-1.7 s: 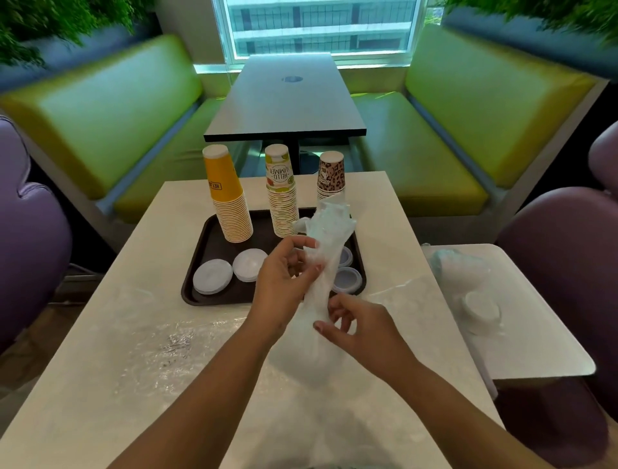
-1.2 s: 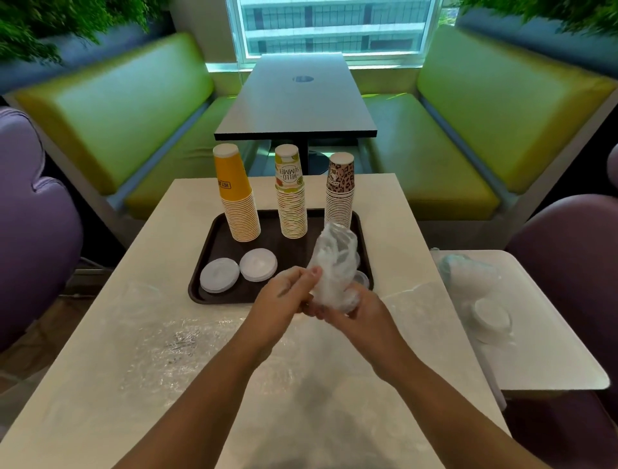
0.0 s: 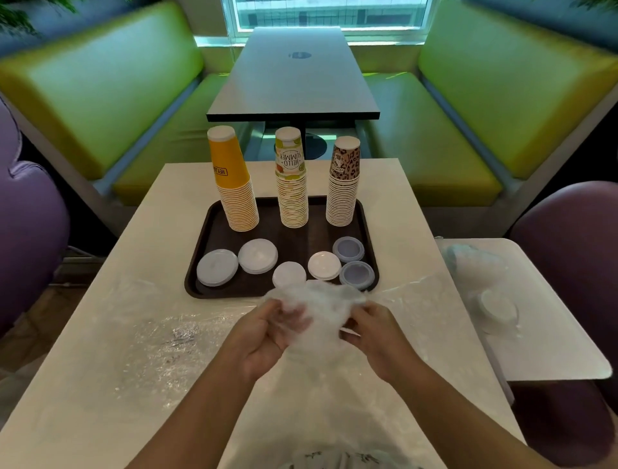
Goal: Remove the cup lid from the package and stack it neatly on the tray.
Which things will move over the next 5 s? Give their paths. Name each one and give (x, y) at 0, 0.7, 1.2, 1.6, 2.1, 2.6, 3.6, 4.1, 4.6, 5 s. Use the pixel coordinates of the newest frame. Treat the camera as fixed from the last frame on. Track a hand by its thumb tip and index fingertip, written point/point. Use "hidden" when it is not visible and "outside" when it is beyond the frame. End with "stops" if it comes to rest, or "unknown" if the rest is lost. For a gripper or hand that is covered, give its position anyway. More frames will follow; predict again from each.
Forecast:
large translucent plastic bag: (320, 319) (313, 335) (295, 339) (287, 336) (284, 334) (289, 347) (288, 357) (296, 356) stops
stack of translucent lids: hidden hidden hidden hidden hidden (285, 337) (282, 344) (274, 339) (266, 335) (254, 334)
left hand: (292, 297)/(299, 292) (280, 317)/(280, 318) (259, 321)/(259, 314) (246, 324)/(239, 319) (251, 327)/(258, 300) (252, 330)/(258, 310) (287, 374)/(262, 308) (277, 340)/(260, 327) (251, 321)/(260, 309) (257, 329)/(243, 309)
right hand: (343, 308)/(332, 302) (336, 311)/(334, 319) (317, 318)/(322, 321) (328, 330)/(330, 322) (308, 321)/(295, 307) (312, 330)/(311, 313) (296, 317)/(297, 307) (270, 358)/(277, 318) (272, 354)/(273, 317) (273, 352)/(275, 316)

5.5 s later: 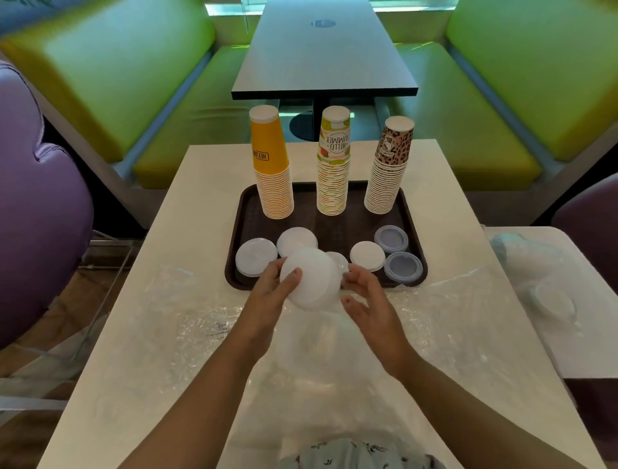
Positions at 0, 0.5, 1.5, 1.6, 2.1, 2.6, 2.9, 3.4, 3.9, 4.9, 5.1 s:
stack of translucent lids: (310, 278) (377, 275) (410, 262) (412, 261) (441, 253) (455, 256) (451, 255) (442, 254) (435, 255) (427, 250) (428, 253)
stack of translucent lids: hidden hidden (394, 252) (394, 252) (391, 221) (397, 235) (393, 232) stops
small white lids: (367, 255) (367, 255) (367, 255) (367, 255) (367, 255) (367, 255) (372, 253) (354, 240) (343, 235) stops
left hand: (299, 266)/(300, 255) (373, 256)/(370, 230) (413, 275)/(414, 230) (411, 271)/(410, 229) (406, 231)/(392, 201) (414, 247)/(397, 213) (385, 267)/(367, 229) (363, 254)/(347, 219) (347, 255)/(337, 227) (432, 273)/(440, 214) (433, 273)/(442, 229)
right hand: (336, 291)/(346, 265) (398, 261)/(365, 253) (428, 238)/(388, 242) (427, 239)/(392, 242) (465, 231)/(428, 233) (481, 238)/(445, 235) (475, 235)/(439, 235) (465, 235)/(431, 237) (457, 232)/(423, 238) (443, 223)/(409, 233) (444, 222)/(410, 230)

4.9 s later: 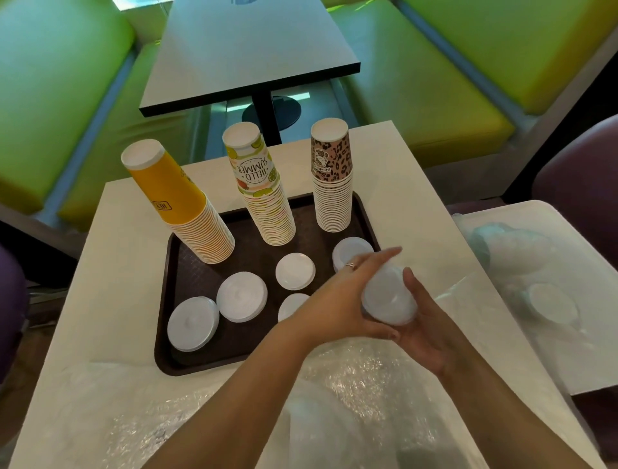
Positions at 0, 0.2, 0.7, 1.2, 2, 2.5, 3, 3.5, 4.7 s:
stack of translucent lids: (389, 295) (391, 298) (380, 292) (366, 297) (361, 300) (360, 306) stops
stack of translucent lids: hidden hidden hidden hidden hidden hidden (304, 418) (295, 410) (301, 335)
stack of translucent lids: hidden hidden hidden hidden hidden hidden (288, 433) (285, 426) (276, 354)
left hand: (399, 330)/(398, 247) (401, 324)/(404, 262) (395, 318)/(382, 258) (376, 305)/(339, 278) (355, 290)/(335, 267) (277, 333)/(270, 307) (298, 454)/(292, 409) (315, 439)/(286, 390) (292, 340)/(284, 315)
right hand: (401, 265)/(367, 268) (402, 264)/(366, 269) (379, 278)/(385, 267) (374, 289)/(382, 263) (372, 292)/(376, 271) (298, 376)/(294, 340) (289, 459)/(296, 390) (304, 439)/(305, 407) (266, 392)/(290, 301)

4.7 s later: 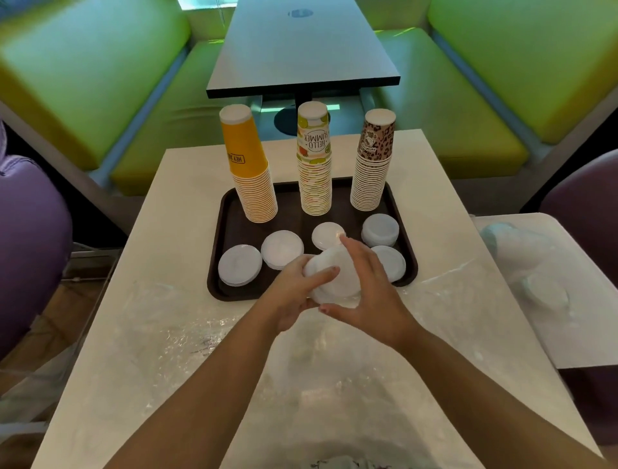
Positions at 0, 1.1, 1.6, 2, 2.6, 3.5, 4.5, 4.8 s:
large translucent plastic bag: (319, 353) (319, 353) (319, 353) (319, 353) (319, 353) (319, 353) (317, 347) (328, 315)
stack of translucent lids: (340, 271) (386, 219) (377, 228) (381, 223) stops
stack of translucent lids: (323, 277) (348, 243) (342, 242) (347, 242) (387, 255) stops
left hand: (338, 266)/(328, 255) (340, 228)/(345, 225) (328, 229)/(330, 227) (333, 229)/(336, 227) (377, 243)/(372, 231) (371, 255)/(369, 250) (358, 389)/(350, 334) (311, 307)/(314, 319)
right hand: (315, 300)/(340, 236) (372, 228)/(386, 190) (367, 239)/(378, 202) (373, 209)/(390, 187) (400, 247)/(401, 245) (397, 253)/(401, 243) (388, 276)/(389, 255) (366, 291)/(372, 275)

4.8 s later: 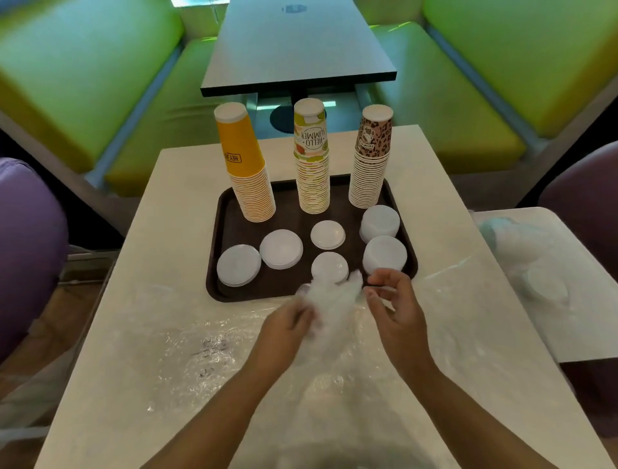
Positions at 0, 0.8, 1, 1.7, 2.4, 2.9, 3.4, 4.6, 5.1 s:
large translucent plastic bag: (328, 314) (291, 305) (307, 311) (322, 286) (326, 321) (303, 373) (322, 376) (326, 376) (341, 368)
left hand: (310, 307)/(314, 319) (269, 276)/(287, 277) (292, 276)/(313, 273) (280, 273)/(293, 269) (297, 268)/(313, 271) (210, 298)/(199, 288) (317, 355)/(300, 322) (287, 348)/(270, 313) (273, 347)/(251, 309)
right hand: (366, 290)/(372, 274) (314, 302)/(326, 277) (315, 296)/(316, 281) (355, 257)/(345, 248) (350, 271)/(341, 259) (366, 306)/(371, 303) (367, 304)/(380, 282) (361, 331)/(375, 296) (379, 331)/(393, 297)

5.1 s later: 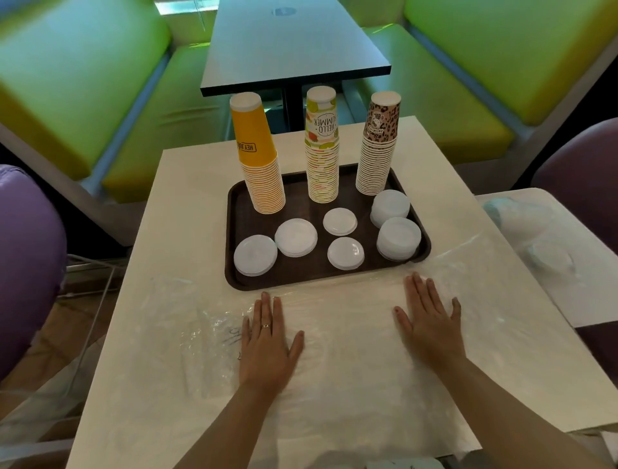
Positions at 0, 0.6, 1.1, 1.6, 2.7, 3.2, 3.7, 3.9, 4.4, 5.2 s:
small plastic bag of white lids: (550, 257) (550, 257) (550, 257) (551, 253) (574, 250) (499, 257) (406, 261) (389, 266) (355, 270) (370, 290)
left hand: (299, 330)/(273, 295) (379, 275)/(380, 254) (514, 248)/(508, 232) (559, 241)/(525, 229) (558, 227)/(552, 226) (499, 225)/(487, 232) (394, 213)/(388, 236) (380, 219)/(379, 239) (328, 218)/(343, 232) (360, 266)/(354, 266)
right hand: (401, 306)/(410, 276) (435, 280)/(431, 267) (555, 245)/(548, 237) (553, 255)/(568, 242) (589, 236)/(589, 222) (487, 258)/(487, 226) (426, 270)/(430, 256) (395, 260)/(410, 218) (377, 270)/(382, 268) (353, 274)/(360, 253)

